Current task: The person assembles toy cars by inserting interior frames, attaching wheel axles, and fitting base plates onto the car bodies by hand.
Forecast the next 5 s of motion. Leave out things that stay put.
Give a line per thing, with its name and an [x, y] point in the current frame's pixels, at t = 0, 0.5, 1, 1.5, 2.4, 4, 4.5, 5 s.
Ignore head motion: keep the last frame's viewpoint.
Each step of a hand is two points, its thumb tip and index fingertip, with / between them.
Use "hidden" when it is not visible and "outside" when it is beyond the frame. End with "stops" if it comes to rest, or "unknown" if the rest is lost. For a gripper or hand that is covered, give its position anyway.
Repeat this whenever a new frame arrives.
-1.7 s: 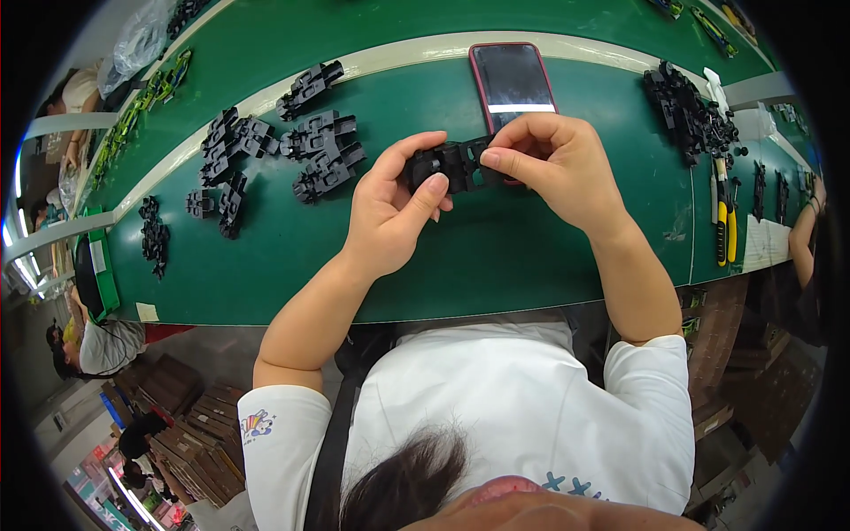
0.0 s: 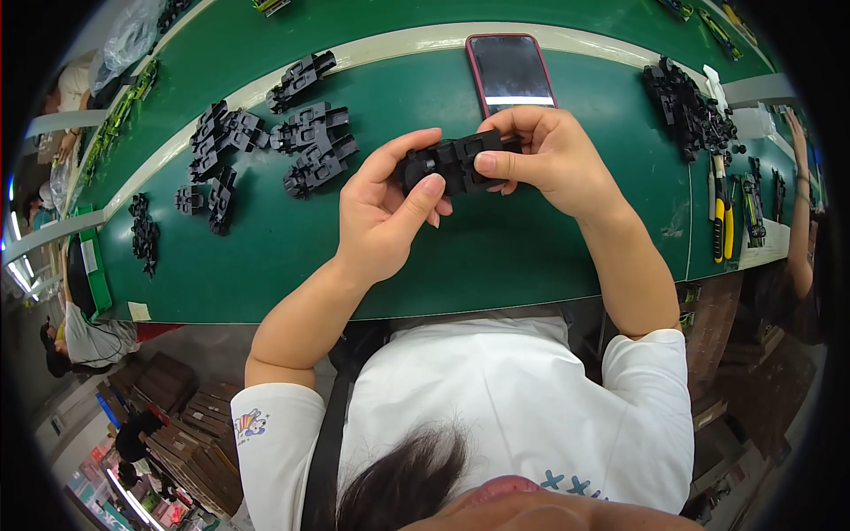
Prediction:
black plastic interior frame: [456, 163] [442, 159] [372, 119] [179, 185] [233, 133] [221, 136] stops
left hand: [436, 179]/[435, 134] [429, 174]/[428, 128] [387, 158]/[335, 112] [190, 183]/[175, 190] [209, 131]/[226, 118] [169, 158]/[193, 144] [168, 162]/[191, 149] [167, 172]/[188, 158]
right hand: [475, 160]/[474, 143] [476, 140]/[469, 135] [527, 81]/[511, 71] [504, 98]/[496, 99] [488, 108]/[485, 113] outside unknown

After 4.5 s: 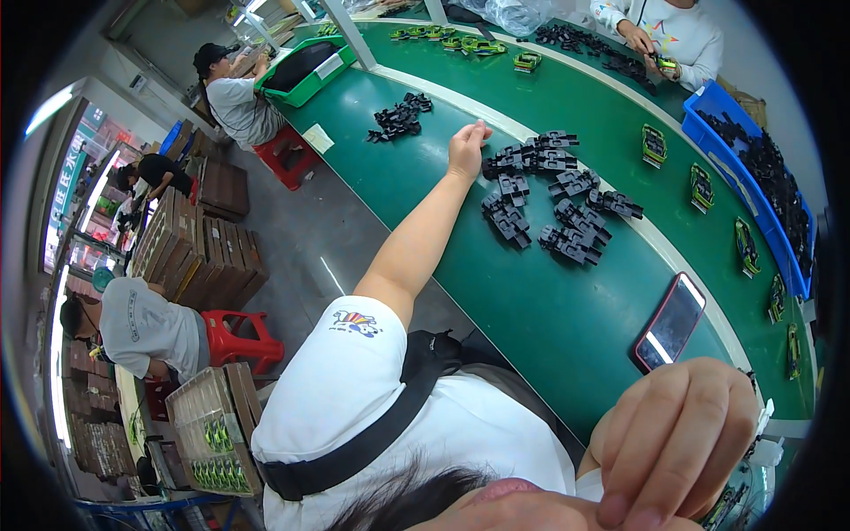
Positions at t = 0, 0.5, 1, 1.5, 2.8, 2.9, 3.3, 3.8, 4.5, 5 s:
smartphone in red case: [669, 323] [669, 323] [669, 323] [669, 323] [669, 323] [669, 323] [663, 318] [651, 282] stops
lime green toy car body: hidden hidden hidden [721, 514] [721, 514] [724, 515] [708, 442] [648, 411] stops
black base plate: hidden hidden hidden [723, 514] [723, 514] [725, 515] [706, 441] [645, 410] stops
left hand: [476, 119]/[489, 132] [467, 122]/[481, 133] [434, 124]/[449, 127] [450, 113]/[458, 119] [468, 93]/[473, 88] [545, 130]/[556, 127] [648, 378]/[675, 362] [639, 343]/[669, 316] [596, 401]/[656, 368] [594, 404]/[656, 368]
right hand: outside/[675, 513] outside/[669, 518] [543, 296]/[543, 288] [593, 291]/[598, 290] [707, 509]/[729, 516] [706, 516]/[726, 524] [672, 456]/[719, 426] [621, 432]/[663, 388] [649, 448]/[668, 444] [652, 447]/[669, 444]

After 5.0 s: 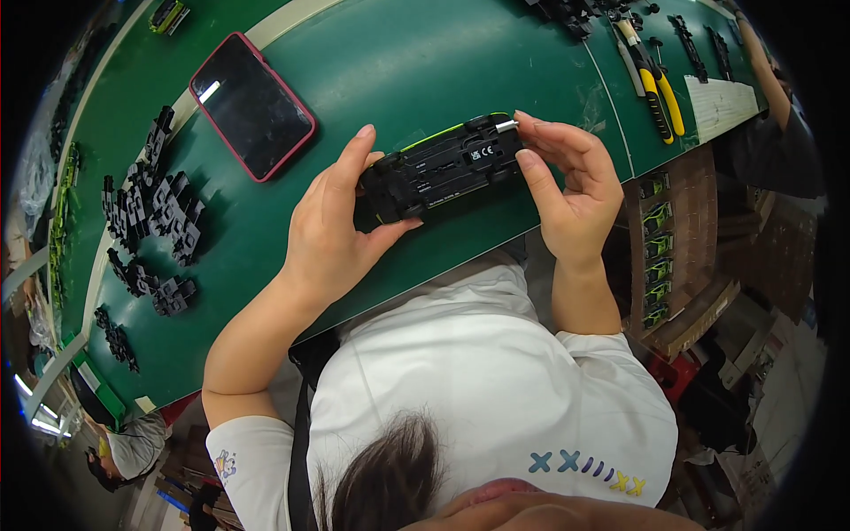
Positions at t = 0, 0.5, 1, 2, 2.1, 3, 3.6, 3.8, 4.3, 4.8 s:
lime green toy car body: [441, 170] [434, 173] [430, 177] [443, 171] [443, 171] [430, 188] [427, 204] [427, 207] [429, 200] [437, 185]
black base plate: [442, 170] [438, 172] [433, 178] [560, 119] stops
metal axle with two wheels: hidden hidden hidden [488, 153] [489, 153] [477, 171] [478, 185] [479, 189] [481, 185] [487, 179]
black plastic interior frame: hidden hidden hidden [449, 167] [449, 167] [440, 180] [438, 191] [437, 195] [439, 189] [442, 182]
left hand: [407, 219]/[371, 126] [408, 218]/[370, 122] [410, 220]/[366, 119] [405, 225]/[363, 123] [406, 224]/[362, 124] [395, 225]/[350, 126] [386, 233]/[347, 134] [384, 229]/[350, 136] stops
right hand: [521, 154]/[533, 124] [516, 133]/[541, 107] [517, 120]/[547, 87] [619, 103]/[630, 100] [616, 104]/[629, 101] [620, 114]/[633, 112] [625, 117]/[637, 113] [630, 117]/[634, 112] [579, 141]/[604, 112] [506, 180]/[502, 141]

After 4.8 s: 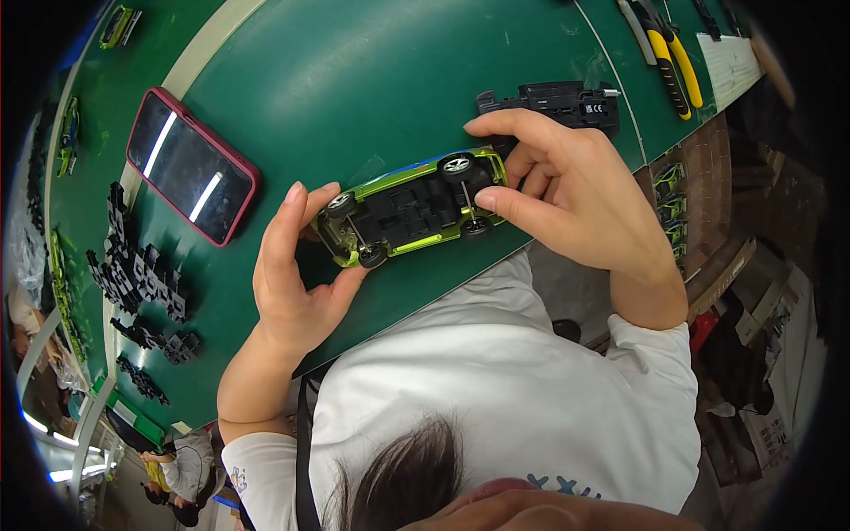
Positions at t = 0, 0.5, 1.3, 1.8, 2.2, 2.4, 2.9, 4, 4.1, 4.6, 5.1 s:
metal axle with two wheels: [357, 231] [357, 226] [360, 211] [358, 215] [366, 213] [368, 212] [374, 213] [458, 154] stops
metal axle with two wheels: [467, 198] [467, 191] [463, 192] [443, 192] [443, 192] [445, 192] hidden [375, 248] [378, 245] [370, 248] [364, 249]
left hand: [362, 254]/[293, 181] [366, 250]/[293, 177] [374, 245]/[296, 161] [377, 248]/[295, 160] [378, 249]/[300, 161] [383, 254]/[307, 164] [386, 254]/[310, 165] [427, 276]/[364, 188] [419, 258]/[366, 184] [387, 247]/[359, 186] [387, 250]/[358, 184]
right hand: [492, 197]/[483, 144] [493, 186]/[478, 149] [496, 178]/[477, 134] [466, 268]/[488, 249] [436, 277]/[468, 248] [432, 265]/[465, 244] [428, 239]/[444, 234] [431, 271]/[454, 228] [436, 257]/[458, 231] [429, 266]/[480, 229] [410, 248]/[473, 216]

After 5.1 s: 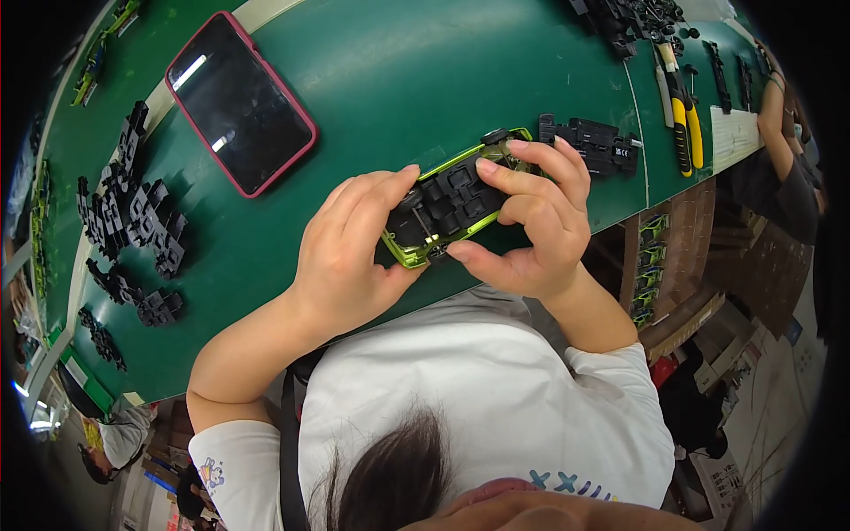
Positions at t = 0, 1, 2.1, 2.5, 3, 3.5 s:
metal axle with two wheels: [510, 162] [621, 178] [498, 14] stops
metal axle with two wheels: [424, 227] [419, 226] [526, 31] [526, 31] [526, 31] hidden
black plastic interior frame: [453, 200] [454, 198] [450, 198] [458, 196] [465, 194] [429, 45]
left hand: [414, 241]/[417, 168] [414, 231]/[400, 130] [417, 238]/[395, 140] [432, 243]/[414, 153] [428, 235]/[412, 166] [435, 244]/[418, 177]
right hand: [449, 240]/[509, 222] [580, 264]/[576, 101] [543, 99]/[543, 47] [521, 192]/[512, 159] [527, 192]/[523, 160] [490, 72]/[502, 43]

